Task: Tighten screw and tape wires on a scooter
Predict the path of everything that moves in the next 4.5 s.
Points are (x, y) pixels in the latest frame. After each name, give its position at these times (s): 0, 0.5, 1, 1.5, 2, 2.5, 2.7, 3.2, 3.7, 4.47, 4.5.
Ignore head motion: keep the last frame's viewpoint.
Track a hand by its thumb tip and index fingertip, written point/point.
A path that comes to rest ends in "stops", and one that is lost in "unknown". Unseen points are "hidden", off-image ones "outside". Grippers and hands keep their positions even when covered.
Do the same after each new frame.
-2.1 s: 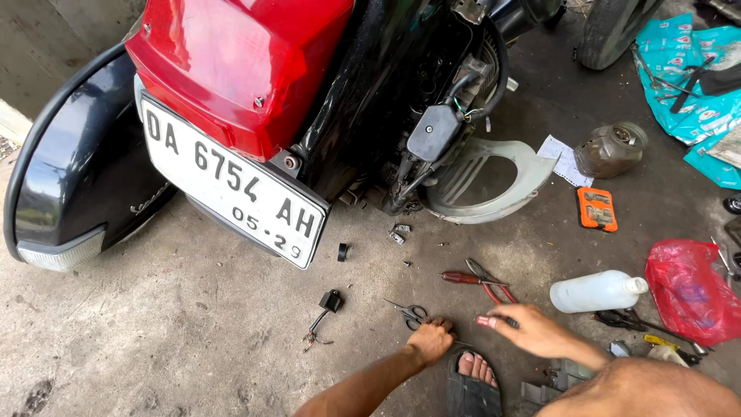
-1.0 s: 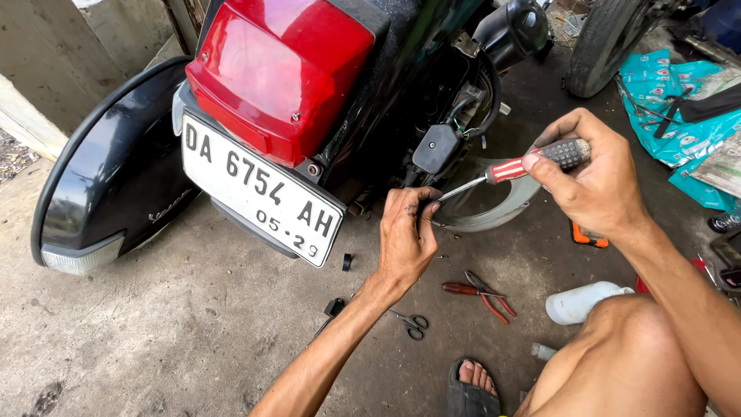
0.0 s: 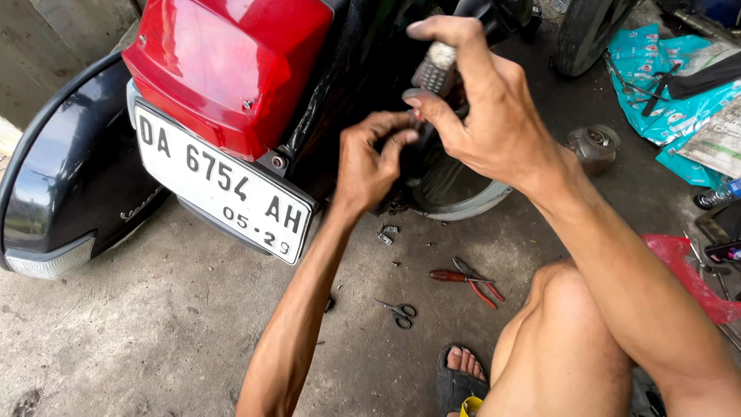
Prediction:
screwdriver with red and grey handle: (431, 79) (406, 91) (391, 106) (401, 114) (401, 108) (386, 108) (390, 113) (400, 108) (398, 101) (403, 90) (406, 104)
left hand: (413, 132)/(418, 119) (404, 124)/(407, 119) (398, 126)/(404, 117) (407, 120)/(393, 96) (434, 133)/(388, 74) (399, 119)/(386, 88) (395, 120)/(394, 97) (415, 125)/(415, 94) (404, 108)/(404, 84) (410, 117)/(409, 104) (412, 115)/(412, 104)
right hand: (414, 95)/(420, 34) (397, 105)/(381, 67) (393, 115)/(356, 81) (410, 115)/(374, 80) (380, 115)/(378, 80) (402, 113)/(367, 72) (370, 124)/(377, 83) (399, 111)/(372, 90) (395, 118)/(371, 54) (379, 104)/(367, 89) (373, 100)/(372, 85)

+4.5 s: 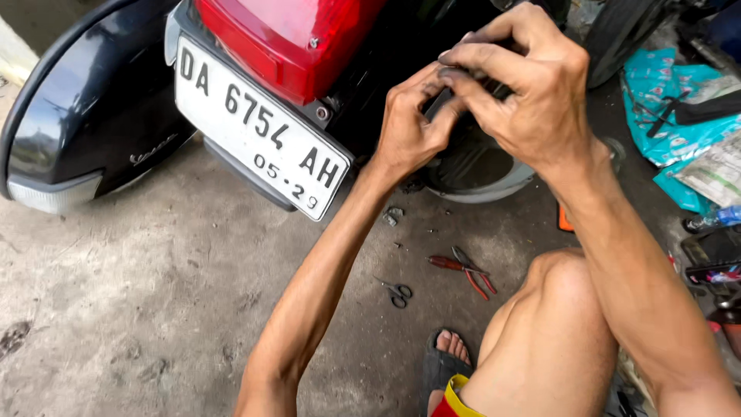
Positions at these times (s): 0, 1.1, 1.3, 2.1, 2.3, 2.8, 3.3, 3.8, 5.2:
screwdriver with red and grey handle: (475, 72) (452, 81) (453, 75) (465, 78) (454, 79) (466, 77) (464, 77) (463, 71) (471, 91)
left hand: (464, 91)/(466, 80) (457, 99)/(461, 84) (446, 100)/(455, 80) (458, 103)/(459, 73) (444, 104)/(442, 113) (466, 103)/(467, 73) (450, 105)/(459, 76) (440, 107)/(416, 133) (429, 143)/(423, 142)
right hand: (443, 65)/(446, 49) (467, 92)/(443, 41) (439, 88)/(451, 44) (460, 94)/(458, 35) (434, 92)/(452, 54) (469, 89)/(453, 36) (456, 89)/(451, 57) (428, 91)/(444, 123) (440, 88)/(418, 102)

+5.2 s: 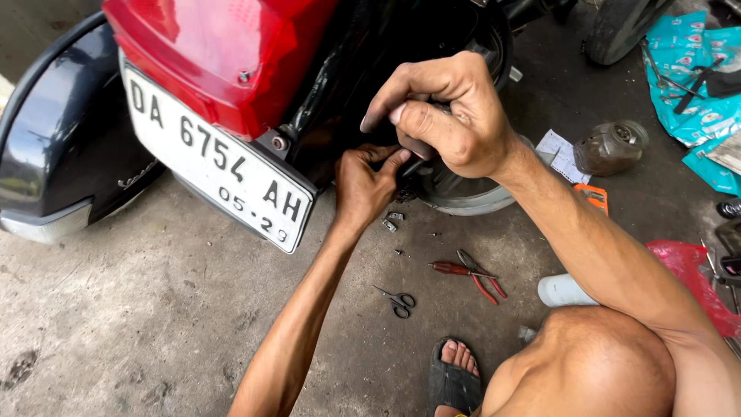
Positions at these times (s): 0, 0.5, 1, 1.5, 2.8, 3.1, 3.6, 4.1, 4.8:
screwdriver with red and grey handle: (431, 110) (435, 99) (463, 135) (458, 136) (478, 137) (479, 138) (464, 145) (454, 152) (516, 88)
left hand: (409, 152)/(404, 149) (409, 158)/(404, 153) (417, 151)/(408, 154) (412, 158)/(417, 164) (410, 159)/(407, 152) (412, 154)/(408, 158) (401, 151)/(402, 149) (395, 155)/(399, 155) (399, 142)/(409, 153)
right hand: (391, 110)/(369, 126) (407, 109)/(380, 118) (417, 140)/(388, 149) (414, 135)/(386, 145) (431, 142)/(400, 149) (431, 145)/(400, 154) (418, 148)/(393, 155) (409, 162)/(383, 167) (502, 38)/(452, 72)

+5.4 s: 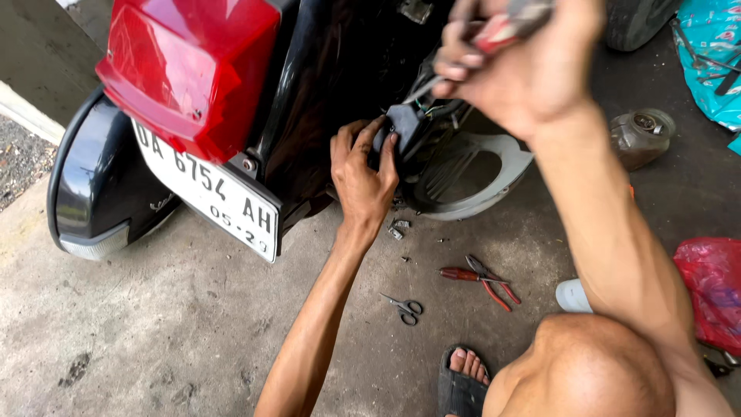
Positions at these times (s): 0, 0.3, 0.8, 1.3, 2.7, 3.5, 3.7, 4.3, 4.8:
screwdriver with red and grey handle: (492, 37) (567, 234) (451, 311) (466, 313) stops
left hand: (392, 136)/(383, 119) (438, 117)/(433, 91) (440, 114)/(444, 101) (437, 114)/(436, 102) (436, 104)/(448, 95) (438, 111)/(446, 108) (437, 106)/(447, 102) (437, 111)/(448, 105) (434, 117)/(446, 110)
right hand: outside/(495, 41) (562, 248)/(525, 254) (430, 330)/(444, 294) (484, 112)/(477, 96) (456, 102)/(455, 98) (456, 107)/(455, 98) (459, 103)/(453, 99) (459, 98)/(453, 97) (456, 103)/(452, 103)

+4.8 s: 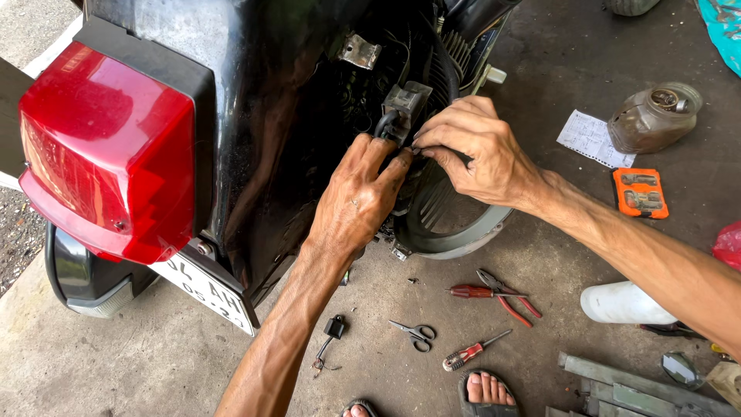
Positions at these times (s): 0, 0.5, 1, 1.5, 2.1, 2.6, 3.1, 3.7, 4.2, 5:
left hand: (400, 164)/(411, 156) (400, 155)/(403, 147) (396, 156)/(398, 144) (394, 148)/(396, 144) (400, 155)/(402, 153) (396, 158)/(398, 154) (401, 158)/(403, 156) (399, 155)/(401, 154) (399, 151)/(402, 152) (378, 161)/(382, 141)
right hand: (421, 147)/(416, 147) (422, 144)/(416, 143) (417, 144)/(414, 142) (418, 143)/(415, 143) (415, 148)/(415, 150) (413, 148)/(416, 145) (412, 152)/(417, 151) (412, 157)/(412, 149) (412, 151)/(415, 149) (464, 129)/(461, 114)

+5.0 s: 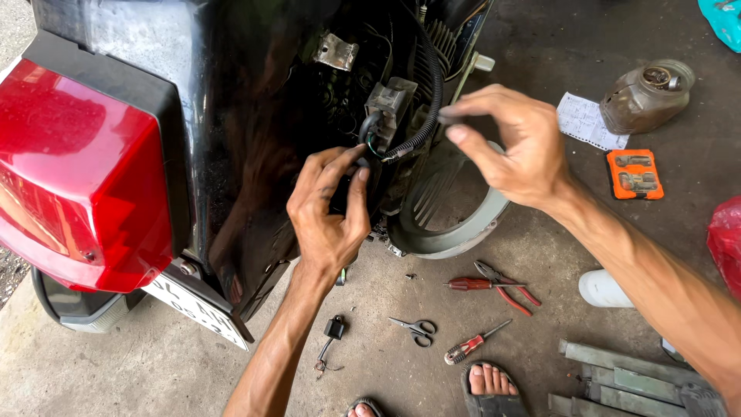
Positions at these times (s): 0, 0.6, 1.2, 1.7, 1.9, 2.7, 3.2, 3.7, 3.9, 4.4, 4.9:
black-handled scissors: (416, 329) (416, 329) (397, 328) (411, 327) (424, 300) (429, 301) (428, 318) (423, 325) (424, 330) (440, 337) (426, 323)
roll of black electrical tape: (342, 277) (342, 277) (342, 277) (348, 289) (380, 307) (406, 320) (402, 320) (400, 315) (403, 312) (413, 311) (400, 303)
left hand: (362, 167)/(364, 146) (385, 303)/(388, 297) (333, 309)/(322, 301) (356, 292)/(340, 275) (386, 317)/(385, 323) (415, 341)/(404, 308) (394, 320)/(395, 307) (391, 319)/(390, 306) (390, 317)/(391, 305) (395, 321)/(389, 305) (382, 319)/(374, 290)
right hand: (449, 130)/(446, 114) (453, 330)/(451, 325) (415, 342)/(408, 324) (421, 339)/(411, 324) (424, 308)/(419, 281) (424, 315)/(423, 289) (423, 330)/(419, 306) (416, 327)/(409, 308) (414, 325)/(409, 311) (432, 318)/(412, 326) (419, 314)/(403, 325)

